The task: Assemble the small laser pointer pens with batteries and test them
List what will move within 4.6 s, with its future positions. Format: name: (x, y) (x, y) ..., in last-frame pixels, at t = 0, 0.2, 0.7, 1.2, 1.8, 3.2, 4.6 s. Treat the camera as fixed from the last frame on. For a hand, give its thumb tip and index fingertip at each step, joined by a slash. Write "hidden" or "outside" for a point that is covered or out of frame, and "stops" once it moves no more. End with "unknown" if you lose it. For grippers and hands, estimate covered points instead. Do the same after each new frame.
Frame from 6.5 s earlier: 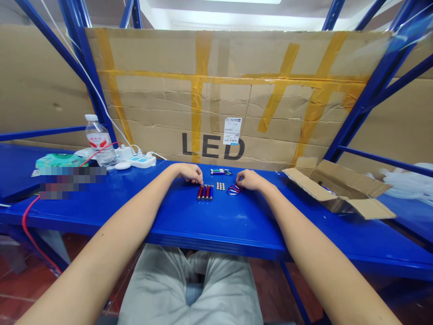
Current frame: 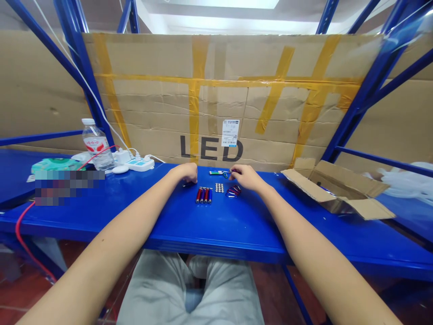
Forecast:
purple-blue laser pen barrel: (187, 183) (187, 186) (192, 193) (195, 195) stops
purple-blue end cap with keychain clip: (231, 172) (230, 172) (230, 172) (230, 173) (225, 169) (223, 168) (243, 184)
left hand: (195, 184)/(194, 182) (194, 186)/(194, 183) (193, 189)/(195, 187) (195, 192)/(198, 187) (221, 171)/(223, 166) (221, 170)/(225, 171) (191, 183)/(191, 184)
right hand: (234, 174)/(229, 176) (234, 174)/(229, 176) (233, 175)/(229, 177) (233, 176)/(228, 178) (227, 175)/(226, 178) (225, 172)/(222, 171) (248, 185)/(243, 184)

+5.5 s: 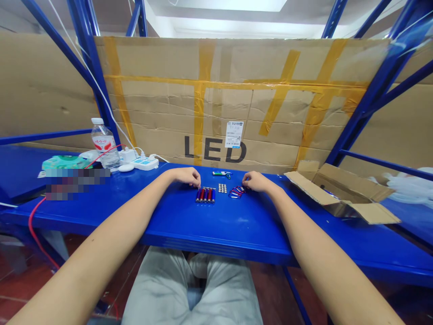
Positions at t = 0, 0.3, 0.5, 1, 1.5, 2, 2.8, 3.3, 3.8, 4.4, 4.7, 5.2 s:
green laser pen barrel: (219, 173) (219, 173) (219, 173) (219, 173) (219, 173) (219, 173) (219, 173) (223, 175) (231, 167) (230, 171) (228, 171) (224, 172)
green end cap with keychain clip: (228, 174) (228, 174) (228, 174) (228, 174) (228, 174) (228, 174) (228, 174) (230, 178) (236, 168) (234, 172) (231, 172) (227, 171)
left hand: (196, 186)/(198, 188) (197, 186)/(199, 187) (198, 186)/(199, 187) (203, 192)/(194, 184) (204, 195)/(196, 186) (203, 194)/(196, 186) (211, 170)/(210, 171) (221, 175)/(220, 174) (230, 168)/(233, 168) (228, 175)/(229, 175) (228, 174)/(225, 176) (225, 172)/(223, 177)
right hand: (246, 184)/(243, 185) (245, 184)/(242, 185) (245, 184)/(242, 185) (244, 180)/(241, 183) (242, 181)/(240, 184) (241, 182)/(239, 185) (241, 180)/(238, 183) (237, 180)/(232, 182) (229, 171)/(231, 174) (231, 176)/(232, 177) (229, 174)/(230, 177) (227, 173)/(225, 176)

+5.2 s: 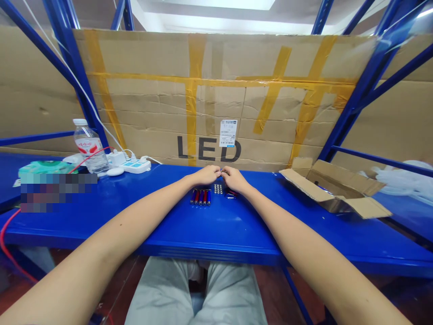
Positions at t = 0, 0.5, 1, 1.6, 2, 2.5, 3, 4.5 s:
green laser pen barrel: (219, 172) (216, 173) (216, 173) (217, 175) (210, 174) (213, 174) (214, 176) (180, 186)
left hand: (221, 173)/(219, 177) (219, 171)/(217, 176) (219, 175)/(215, 179) (214, 181)/(215, 182) (210, 179)/(212, 178) (217, 180)/(212, 181) (218, 182)/(213, 182) (186, 185)/(186, 184)

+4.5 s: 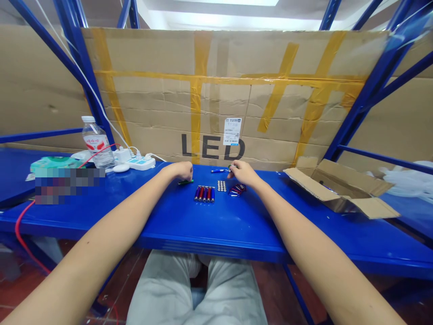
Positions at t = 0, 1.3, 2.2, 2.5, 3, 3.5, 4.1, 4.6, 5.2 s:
green laser pen barrel: (184, 182) (194, 193) stops
green end cap with keychain clip: (231, 167) (229, 170) (222, 168) (220, 164) (220, 165) (221, 168) (240, 168) (255, 185) (250, 187)
left hand: (189, 182)/(189, 181) (195, 191)/(194, 188) (220, 170)/(221, 170) (216, 167)/(218, 165) (219, 162)/(217, 160) (222, 168)/(221, 166) (197, 170)/(199, 170) (192, 182)/(193, 183) (192, 183)/(193, 184)
right hand: (231, 168)/(231, 171) (229, 171)/(229, 176) (220, 169)/(219, 172) (221, 162)/(225, 162) (221, 161)/(225, 161) (220, 170)/(223, 171) (242, 169)/(241, 171) (255, 185)/(255, 185) (252, 185)/(250, 185)

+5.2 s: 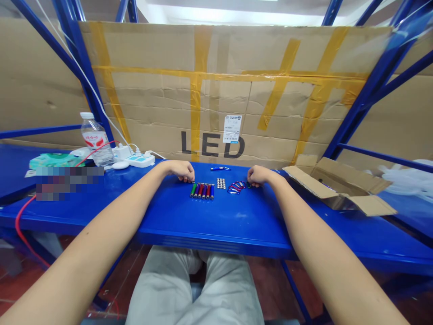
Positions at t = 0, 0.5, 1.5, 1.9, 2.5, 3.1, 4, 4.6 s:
blue laser pen barrel: (216, 168) (216, 168) (216, 168) (219, 166) (215, 154) (219, 165) (226, 170) (216, 166)
blue end cap with keychain clip: (226, 168) (226, 168) (226, 168) (226, 167) (221, 159) (224, 165) (236, 167) (231, 166)
left hand: (192, 181)/(192, 182) (192, 181)/(193, 183) (195, 179)/(194, 180) (220, 170)/(225, 168) (213, 155)/(217, 154) (221, 169)/(222, 167) (218, 175)/(219, 176) (215, 172)/(217, 172)
right hand: (251, 183)/(249, 183) (250, 181)/(250, 182) (250, 175)/(249, 177) (240, 169)/(238, 171) (226, 163)/(224, 162) (223, 167)/(229, 172) (236, 169)/(238, 174) (232, 168)/(231, 170)

